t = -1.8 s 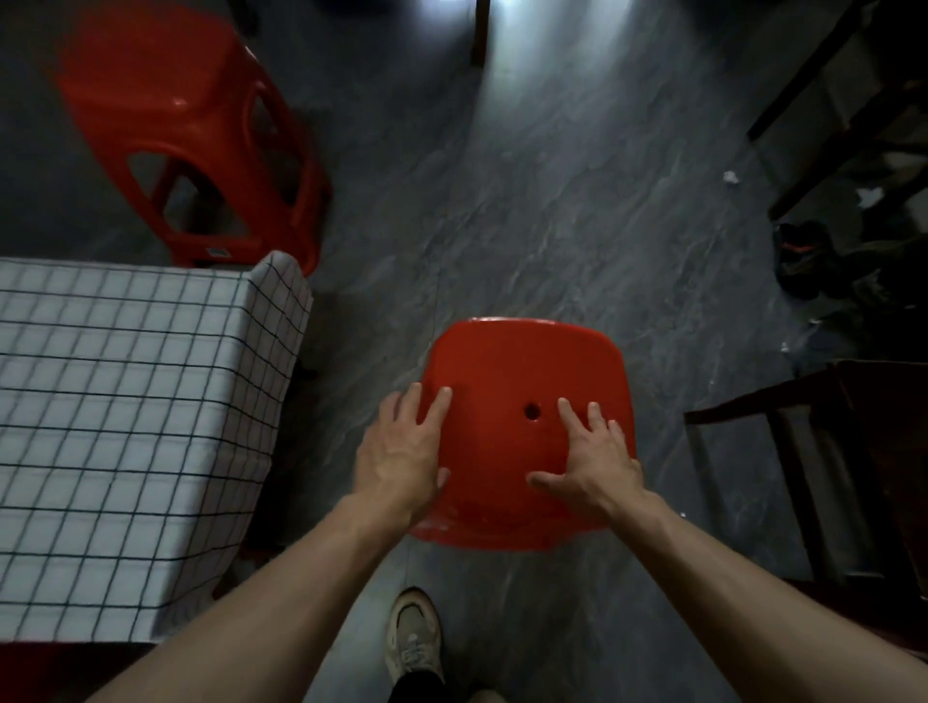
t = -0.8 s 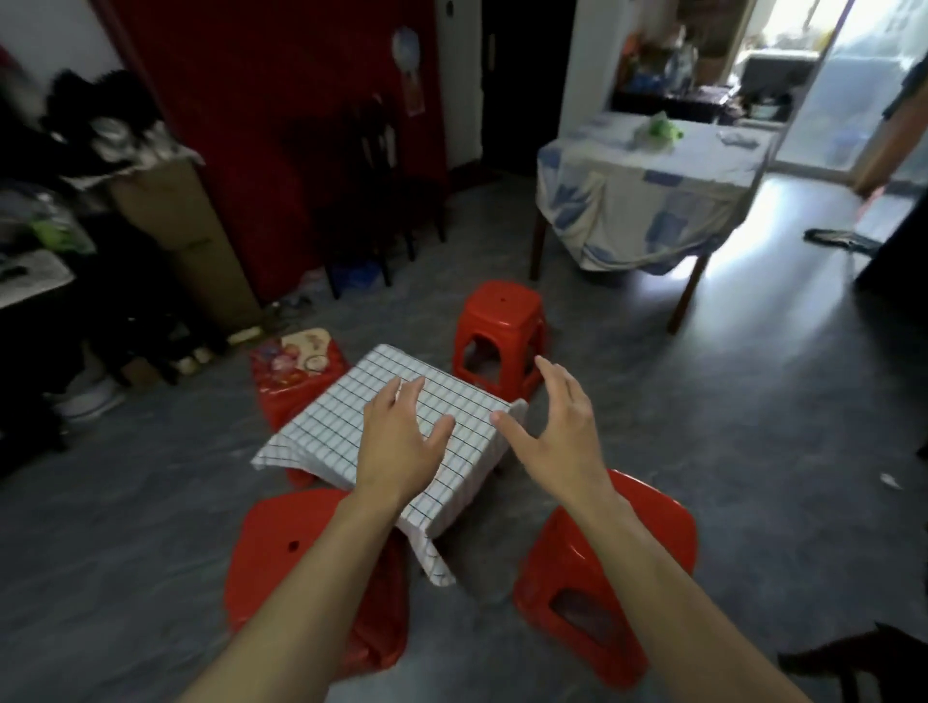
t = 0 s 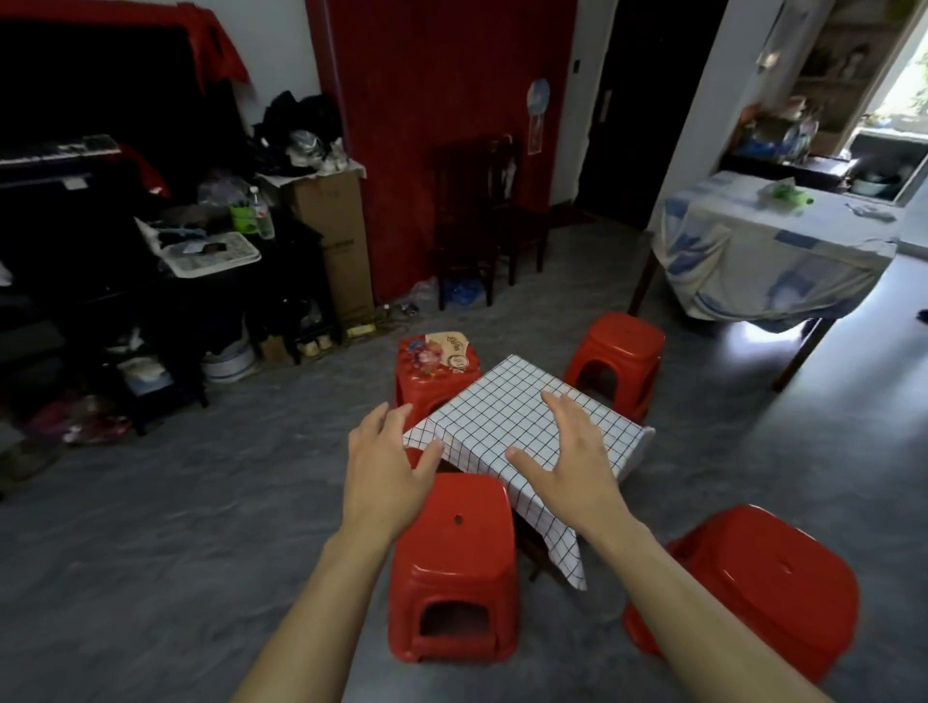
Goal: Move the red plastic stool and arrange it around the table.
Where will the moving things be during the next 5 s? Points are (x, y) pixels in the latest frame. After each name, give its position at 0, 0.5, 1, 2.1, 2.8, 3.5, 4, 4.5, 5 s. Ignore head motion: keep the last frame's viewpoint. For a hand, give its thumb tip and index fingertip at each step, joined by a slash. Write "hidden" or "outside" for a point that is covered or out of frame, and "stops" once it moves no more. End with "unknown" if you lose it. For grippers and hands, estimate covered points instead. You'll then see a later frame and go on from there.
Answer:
left hand: (438, 436)/(404, 401) (371, 369)/(354, 342) (310, 305)/(306, 287) (391, 233)/(399, 221) (462, 336)/(480, 335) (470, 465)/(491, 460) (454, 498)/(489, 479) (450, 503)/(490, 495) (455, 500)/(494, 501)
right hand: (508, 448)/(547, 389) (433, 367)/(473, 338) (369, 308)/(413, 289) (421, 246)/(460, 248) (455, 339)/(484, 351) (466, 493)/(491, 518) (449, 524)/(481, 556) (436, 523)/(457, 566) (425, 523)/(445, 564)

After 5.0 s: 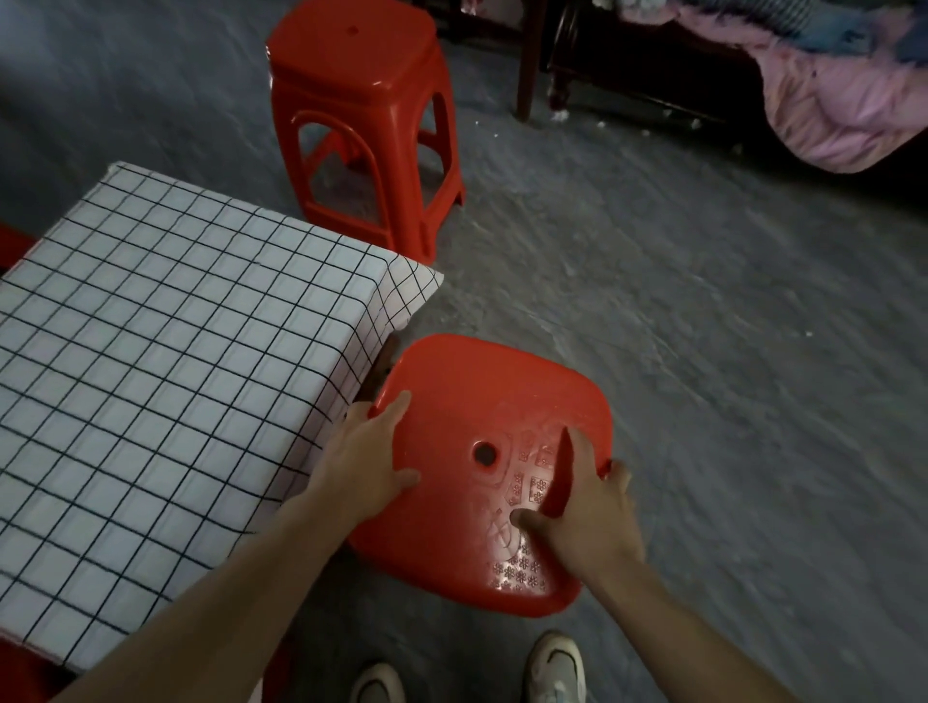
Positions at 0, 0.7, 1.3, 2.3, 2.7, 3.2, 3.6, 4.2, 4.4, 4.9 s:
left hand: (424, 473)/(401, 380) (439, 505)/(412, 405) (554, 560)/(525, 451) (585, 606)/(553, 487) (526, 540)/(479, 451) (236, 510)/(149, 368) unknown
right hand: (511, 516)/(576, 425) (532, 533)/(605, 461) (651, 591)/(724, 518) (692, 626)/(764, 552) (659, 598)/(733, 524) (567, 592)/(693, 369) unknown

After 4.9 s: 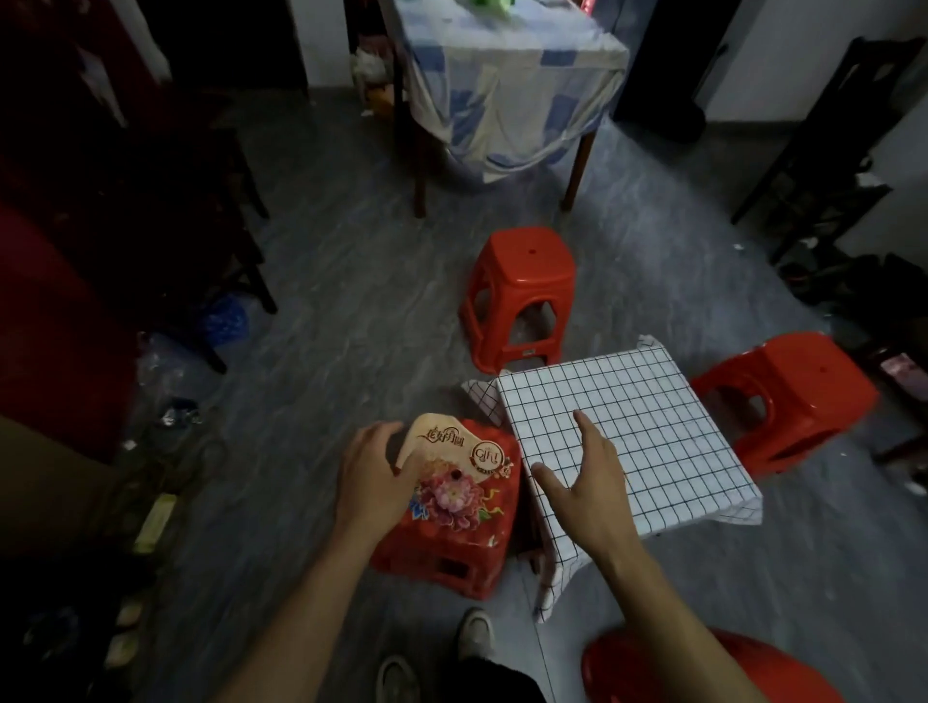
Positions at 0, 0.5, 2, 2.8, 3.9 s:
red stool with floral printed seat: (454, 496) (454, 496) (435, 477) (428, 474) (373, 485)
left hand: (419, 449)/(401, 424) (407, 457)/(389, 435) (414, 487)/(385, 442) (410, 492)/(376, 450) (351, 510)/(318, 466)
right hand: (532, 463)/(580, 409) (510, 441)/(544, 402) (446, 474)/(466, 431) (445, 475)/(457, 428) (392, 492)/(405, 445)

